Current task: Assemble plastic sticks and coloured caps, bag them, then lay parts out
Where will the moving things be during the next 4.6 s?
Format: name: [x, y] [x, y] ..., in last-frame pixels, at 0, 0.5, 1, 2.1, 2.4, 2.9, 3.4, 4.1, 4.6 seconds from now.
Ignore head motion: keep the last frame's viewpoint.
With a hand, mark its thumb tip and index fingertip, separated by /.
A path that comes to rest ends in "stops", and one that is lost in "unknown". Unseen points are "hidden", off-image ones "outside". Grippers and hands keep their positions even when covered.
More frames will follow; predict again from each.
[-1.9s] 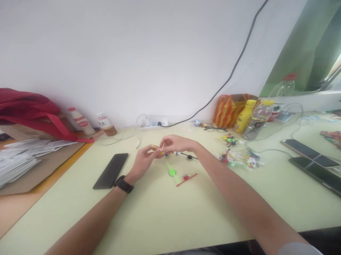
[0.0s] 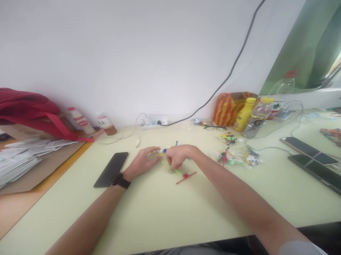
green plastic stick: [177, 174] [164, 146] hidden [171, 152] [171, 152] [171, 152] [171, 152] hidden hidden
green plastic cap: [167, 161] [162, 150] [165, 157] stops
black plastic stick: [189, 155] [189, 155] [189, 155] [190, 154] [178, 146] [160, 143] [177, 151] [176, 149] [175, 148]
black plastic cap: [189, 155] [189, 155] [189, 155] [190, 155] [176, 145] [168, 152] [158, 160] [157, 157] [157, 157]
red plastic stick: [186, 178] [186, 178] [186, 178] [186, 178] [186, 178] [186, 178] [186, 178] [169, 165] [163, 184]
red plastic cap: [186, 176] [186, 176] [186, 176] [186, 176] [186, 176] [186, 176] [186, 176] [169, 164] hidden
left hand: [161, 156]/[162, 149] [165, 154]/[165, 150] [166, 160]/[168, 156] [161, 156]/[162, 147] [161, 153]/[161, 144] [161, 152]/[160, 148] [160, 163]/[159, 161] [157, 149]/[157, 150] [157, 149]/[157, 150]
right hand: [173, 173]/[176, 168] [165, 152]/[164, 149] [178, 145]/[177, 142] [187, 161]/[188, 153] [177, 152]/[177, 149] [160, 149]/[159, 146] [175, 152]/[173, 149] [173, 161]/[170, 161] [160, 183]/[165, 177]

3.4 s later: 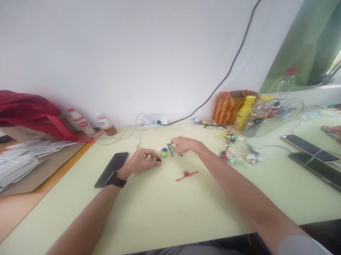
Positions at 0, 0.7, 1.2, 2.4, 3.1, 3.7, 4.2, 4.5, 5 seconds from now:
black plastic stick: [177, 150] [176, 149] [175, 148] hidden hidden [172, 155] stops
red plastic stick: [187, 176] [169, 165] [164, 184] [161, 145] [166, 146] [169, 146] stops
red plastic cap: [186, 174] [169, 163] hidden hidden [165, 160] [162, 157] stops
left hand: [160, 163]/[158, 161] [157, 149]/[157, 149] [156, 149]/[156, 150] [160, 151]/[161, 150] [165, 159]/[169, 147] [163, 157]/[166, 146] [159, 153]/[162, 149] [158, 152]/[161, 150] [162, 158]/[165, 146]
right hand: [175, 151]/[173, 148] [173, 161]/[170, 161] [160, 182]/[166, 176] [159, 148]/[160, 150] [168, 150]/[169, 148] [167, 151]/[168, 150] [163, 152]/[161, 153] [163, 152]/[159, 152] [169, 154]/[167, 152]

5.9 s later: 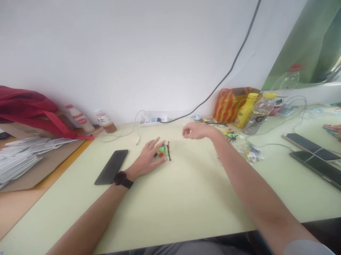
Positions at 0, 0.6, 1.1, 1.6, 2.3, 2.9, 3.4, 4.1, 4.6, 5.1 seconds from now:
small clear plastic bag: [219, 155] [208, 157] [193, 145] [194, 124] [193, 122] [191, 122] hidden hidden hidden hidden
black plastic stick: hidden hidden [195, 142] [184, 144] [181, 139] [175, 129] [159, 124] [172, 132] [180, 137] [182, 142]
black plastic cap: hidden hidden [194, 140] [184, 143] [180, 140] hidden hidden hidden hidden [171, 143]
yellow plastic stick: hidden hidden hidden [195, 130] [202, 144] stops
blue plastic stick: hidden hidden hidden [199, 130] [200, 141] stops
blue plastic cap: hidden hidden hidden [199, 130] [202, 140] stops
red plastic stick: hidden hidden [194, 149] [202, 151] stops
left hand: [166, 159]/[166, 141] [187, 163]/[189, 147] [192, 148]/[189, 142] [181, 138]/[181, 139] [185, 145]/[185, 141] [179, 132]/[179, 129] [164, 123]/[162, 122] [173, 131]/[170, 131] [176, 141]/[176, 140] [174, 146]/[174, 143]
right hand: [187, 139]/[185, 138] [212, 154]/[212, 150] [201, 138]/[200, 142] [198, 118]/[201, 122] [206, 120]/[206, 120] [199, 123]/[201, 121] [188, 151]/[186, 148] [171, 131]/[172, 132] [179, 138]/[177, 137] [194, 152]/[193, 148]

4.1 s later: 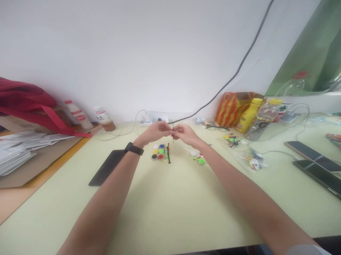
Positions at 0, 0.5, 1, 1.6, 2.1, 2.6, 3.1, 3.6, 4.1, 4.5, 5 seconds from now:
black plastic stick: [173, 134] [181, 139] [184, 145] stops
white plastic stick: [192, 152] [192, 152] [193, 152] [182, 133] [187, 132] hidden hidden hidden hidden hidden hidden
white plastic cap: [193, 153] [193, 153] hidden hidden [177, 146] stops
yellow plastic stick: [203, 147] [203, 147] [203, 147] [203, 147] [203, 147] [203, 147] [203, 147] [204, 147] [188, 127] [179, 124] [182, 128]
yellow plastic cap: [193, 149] [193, 149] [193, 149] [193, 149] [193, 149] [193, 149] [192, 143] [190, 136] [189, 129] [179, 125] [177, 135]
left hand: [174, 133]/[171, 132] [177, 143]/[176, 142] [174, 148]/[174, 145] [184, 138]/[182, 137] [179, 150]/[180, 144] [177, 149]/[178, 147] [177, 148]/[177, 143] [175, 146]/[175, 143] [183, 134]/[184, 129] [181, 127]/[180, 124] [181, 133]/[179, 132]
right hand: [172, 133]/[173, 133] [179, 140]/[177, 139] [194, 155]/[194, 151] [181, 134]/[182, 135] [187, 134]/[190, 133] [201, 119]/[208, 121] [212, 116]/[207, 119] [203, 148]/[204, 146] [190, 130]/[192, 133] [180, 129]/[179, 127] [181, 132]/[182, 134]

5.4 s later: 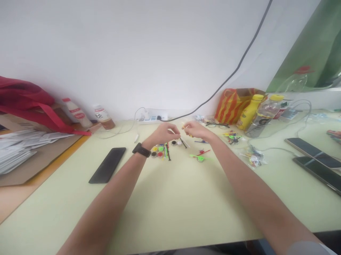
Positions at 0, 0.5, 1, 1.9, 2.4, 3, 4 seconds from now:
yellow plastic stick: [184, 127] [185, 143] [185, 143] [185, 143] hidden hidden hidden
yellow plastic cap: [175, 140] [173, 149] stops
blue plastic stick: [201, 142] [204, 142] [198, 126] [182, 125] [188, 134] hidden [188, 146]
blue plastic cap: hidden [203, 141] [200, 130] [181, 123] [183, 141] hidden [179, 147]
red plastic stick: [202, 152] [202, 152] [202, 152] [202, 152] [202, 152] hidden [196, 134]
red plastic cap: [201, 152] [201, 152] [201, 152] [201, 152] [201, 152] [201, 152] [196, 134]
left hand: [180, 138]/[179, 137] [174, 152]/[174, 149] [176, 148]/[176, 141] [183, 127]/[183, 124] [184, 144]/[184, 143] [182, 151]/[183, 145] [178, 134]/[177, 134]
right hand: [184, 133]/[182, 132] [202, 143]/[202, 139] [195, 128]/[194, 129] [181, 126]/[181, 125] [188, 135]/[186, 134] [184, 143]/[181, 141] [195, 137]/[196, 137]

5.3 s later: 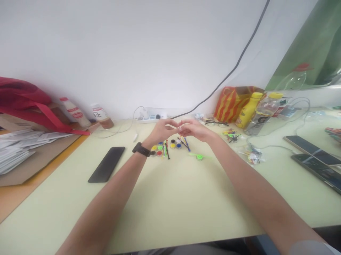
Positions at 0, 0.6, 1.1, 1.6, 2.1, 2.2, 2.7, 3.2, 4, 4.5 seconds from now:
black plastic stick: [184, 144] [184, 144] [184, 144] [184, 144] [184, 144] [184, 144] [184, 144] [183, 147] [183, 151] [182, 147]
blue plastic stick: [187, 145] [187, 145] [187, 145] [187, 145] [187, 145] [187, 145] [187, 145] [185, 148] [183, 153] [181, 151]
red plastic stick: [180, 132] [192, 143] [192, 145] [191, 147] [191, 147] [191, 147] [191, 147] [191, 147] [191, 147] [189, 153]
red plastic cap: [179, 128] [178, 142] [177, 153] [171, 151] stops
green plastic stick: [198, 156] [198, 156] [198, 157] [186, 136] [183, 129] [183, 129] [185, 135] [186, 138] [185, 152] [183, 150]
green plastic cap: [199, 157] [199, 157] [199, 158] [187, 139] [184, 131] [183, 132] [183, 142] [182, 152] [178, 152] hidden
left hand: [183, 131]/[180, 130] [183, 146]/[182, 144] [175, 157]/[179, 154] [182, 142]/[181, 138] [184, 134]/[181, 128] [184, 132]/[182, 128] [187, 133]/[183, 131] [183, 158]/[184, 155] [180, 150]/[181, 146] [181, 151]/[181, 144]
right hand: [180, 131]/[179, 129] [191, 140]/[190, 138] [202, 164]/[200, 155] [189, 140]/[189, 138] [184, 133]/[183, 132] [184, 133]/[183, 132] [183, 131]/[184, 131] [187, 143]/[187, 138] [183, 149]/[182, 146] [187, 150]/[182, 145]

